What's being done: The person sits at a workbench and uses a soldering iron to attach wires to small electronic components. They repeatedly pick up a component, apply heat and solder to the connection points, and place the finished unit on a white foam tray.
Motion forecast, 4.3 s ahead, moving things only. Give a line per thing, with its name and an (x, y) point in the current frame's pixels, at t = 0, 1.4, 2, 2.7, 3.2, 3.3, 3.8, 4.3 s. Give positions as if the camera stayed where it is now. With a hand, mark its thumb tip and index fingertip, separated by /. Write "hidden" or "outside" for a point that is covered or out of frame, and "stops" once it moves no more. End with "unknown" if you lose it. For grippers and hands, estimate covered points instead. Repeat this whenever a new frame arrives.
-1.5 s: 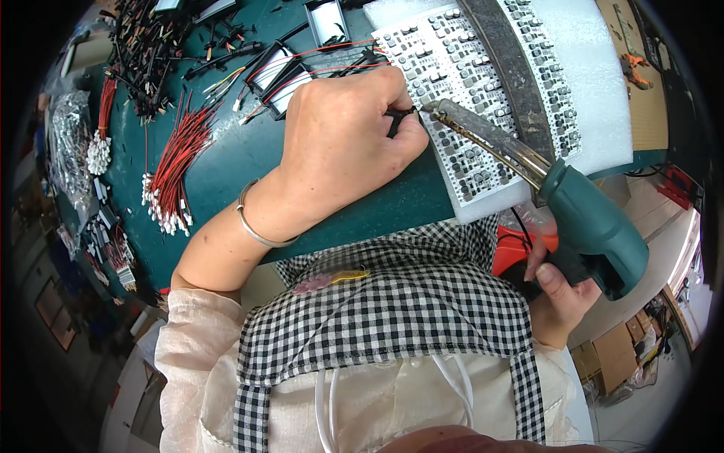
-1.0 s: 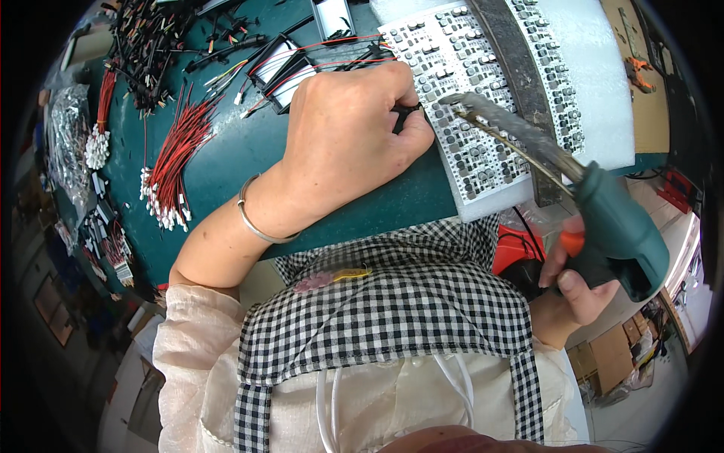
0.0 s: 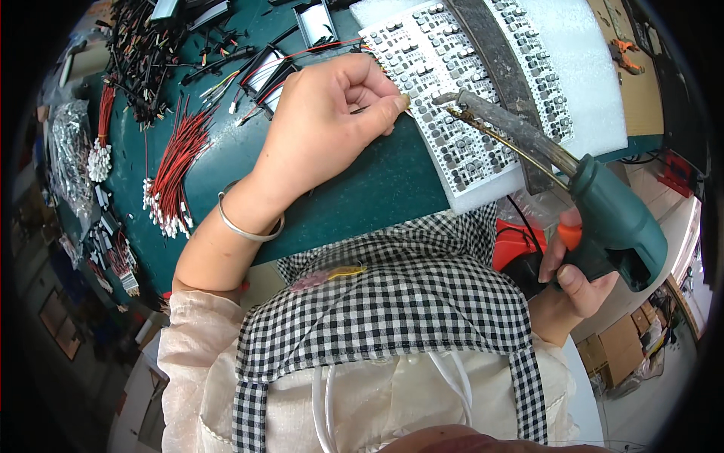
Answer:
green soldering gun: (608, 210) (616, 204) (595, 207) (595, 213) (583, 208) (582, 208) (582, 208) (629, 207)
short black cable: (368, 110) (379, 119) stops
right hand: (565, 266)/(582, 201) (566, 271)/(579, 206) (553, 267)/(570, 205) (545, 276)/(574, 212) (536, 269)/(560, 219) (533, 272)/(559, 221) (535, 264)/(559, 222) (581, 280)/(591, 208)

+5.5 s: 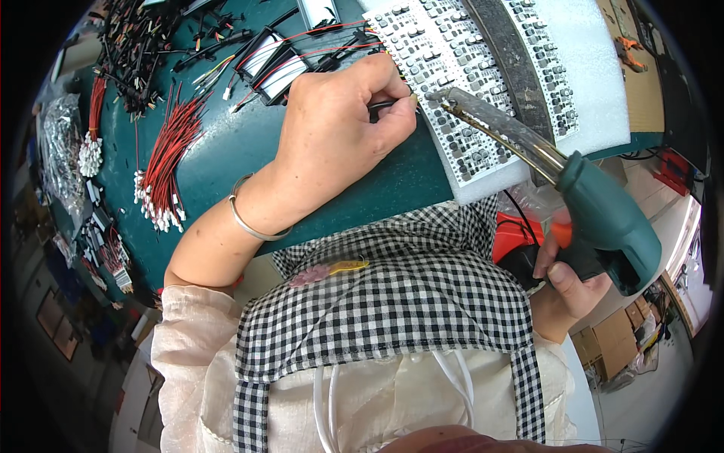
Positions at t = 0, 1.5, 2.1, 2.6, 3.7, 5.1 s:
green soldering gun: (600, 206) (610, 223) (594, 227) (583, 224) (610, 225) (580, 210)
right hand: (558, 263)/(575, 202) (569, 276)/(578, 211) (550, 277)/(565, 218) (532, 272)/(554, 220) (556, 277)/(572, 214) (529, 261)/(551, 215)

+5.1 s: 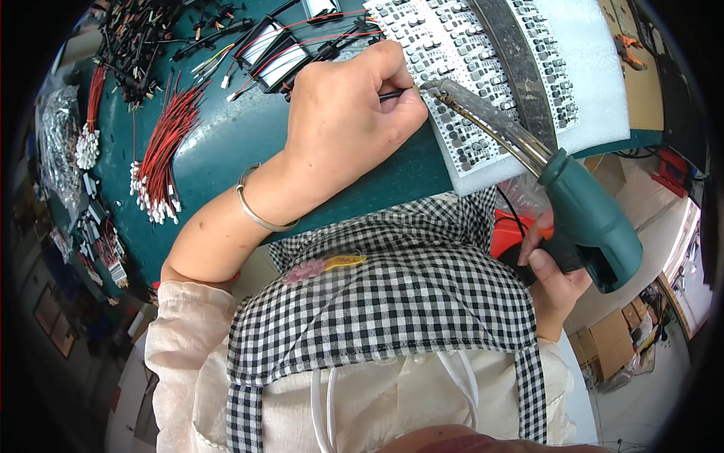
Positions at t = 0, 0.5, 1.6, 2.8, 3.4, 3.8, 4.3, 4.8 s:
green soldering gun: (581, 204) (582, 202) (607, 220) (601, 218) (588, 219) (581, 215) (624, 219) (635, 199)
left hand: (404, 89)/(393, 88) (407, 87)/(397, 90) (410, 89)/(400, 87) (409, 98)/(402, 85) (413, 100)/(408, 92) stops
right hand: (530, 254)/(552, 209) (531, 251)/(557, 210) (560, 272)/(577, 211) (553, 269)/(571, 214) (543, 267)/(565, 213) (528, 260)/(559, 214) (569, 270)/(582, 206) (585, 259)/(591, 181)

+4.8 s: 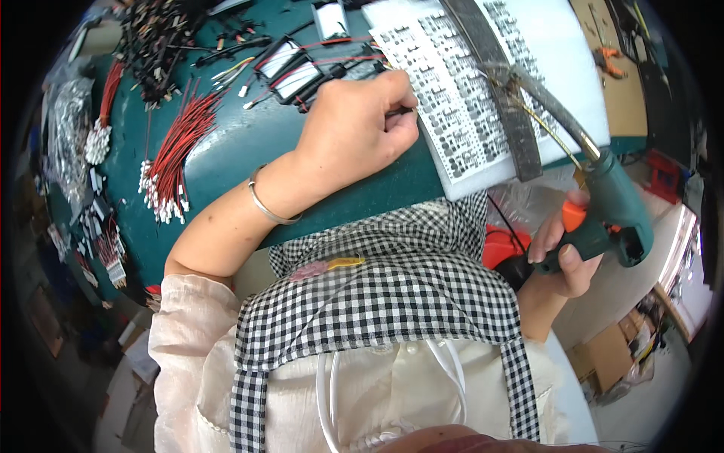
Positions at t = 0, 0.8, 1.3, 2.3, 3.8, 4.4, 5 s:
green soldering gun: (613, 195) (669, 150) (661, 127) (624, 57) (556, 97) (552, 98) (549, 96)
short black cable: (397, 111) hidden hidden hidden hidden (371, 107) (371, 107)
short black cable: hidden hidden hidden hidden (446, 185) (441, 189) (427, 179)
left hand: (408, 114)/(408, 108) (230, 40)/(229, 39) outside (426, 160)/(409, 133) (429, 171)/(438, 148) (430, 182)/(433, 158) (424, 183)/(425, 162)
right hand: (570, 252)/(572, 184) (607, 178)/(644, 134) (417, 59)/outside (470, 91)/(509, 26) (461, 168)/(502, 100) (453, 174)/(496, 101) (448, 179)/(490, 104)

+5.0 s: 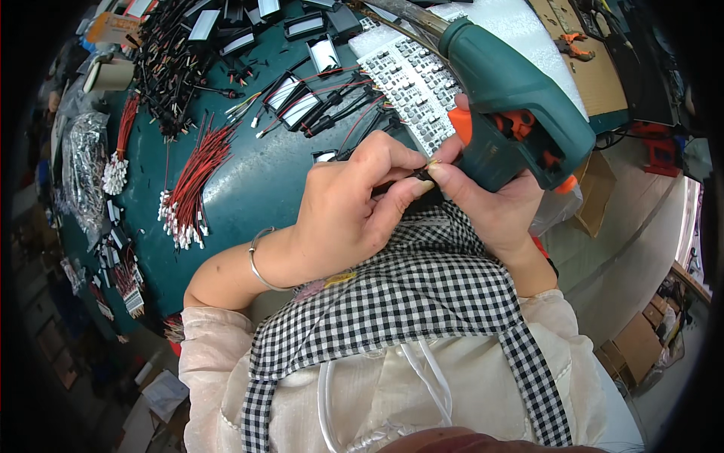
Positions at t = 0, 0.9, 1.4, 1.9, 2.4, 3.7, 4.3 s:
green soldering gun: (503, 82) (503, 99) (489, 97) (570, 114) (587, 189) (588, 180) (569, 180)
short black cable: (416, 177) (415, 166) (428, 178) (401, 144) (404, 139) (388, 135) (391, 133)
left hand: (414, 181)/(411, 162) (413, 162)/(414, 150) (427, 186)/(426, 171) (394, 150)/(389, 139) (394, 146)/(389, 134) (377, 141)/(368, 132) (379, 140)/(373, 132)
right hand: (434, 174)/(456, 102) (440, 167)/(455, 124) (447, 163)/(461, 130) (516, 166)/(535, 123) (559, 245)/(565, 183) (561, 240)/(557, 185) (540, 238)/(543, 191)

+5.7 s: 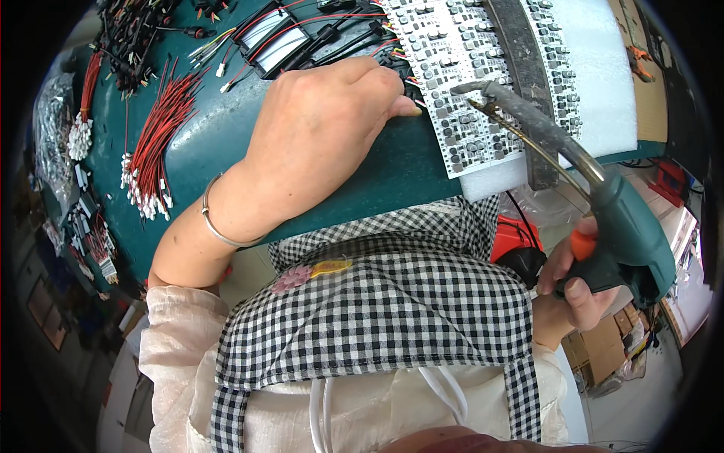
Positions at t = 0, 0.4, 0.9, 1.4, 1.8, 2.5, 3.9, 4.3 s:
green soldering gun: (624, 224) (615, 230) (615, 232) (609, 232) (603, 229) (603, 218) (620, 243) (616, 247)
right hand: (578, 282)/(587, 209) (569, 286)/(583, 217) (566, 289)/(583, 221) (558, 287)/(578, 225) (554, 284)/(574, 229) (553, 273)/(568, 239) (565, 303)/(589, 229) (562, 301)/(583, 230)

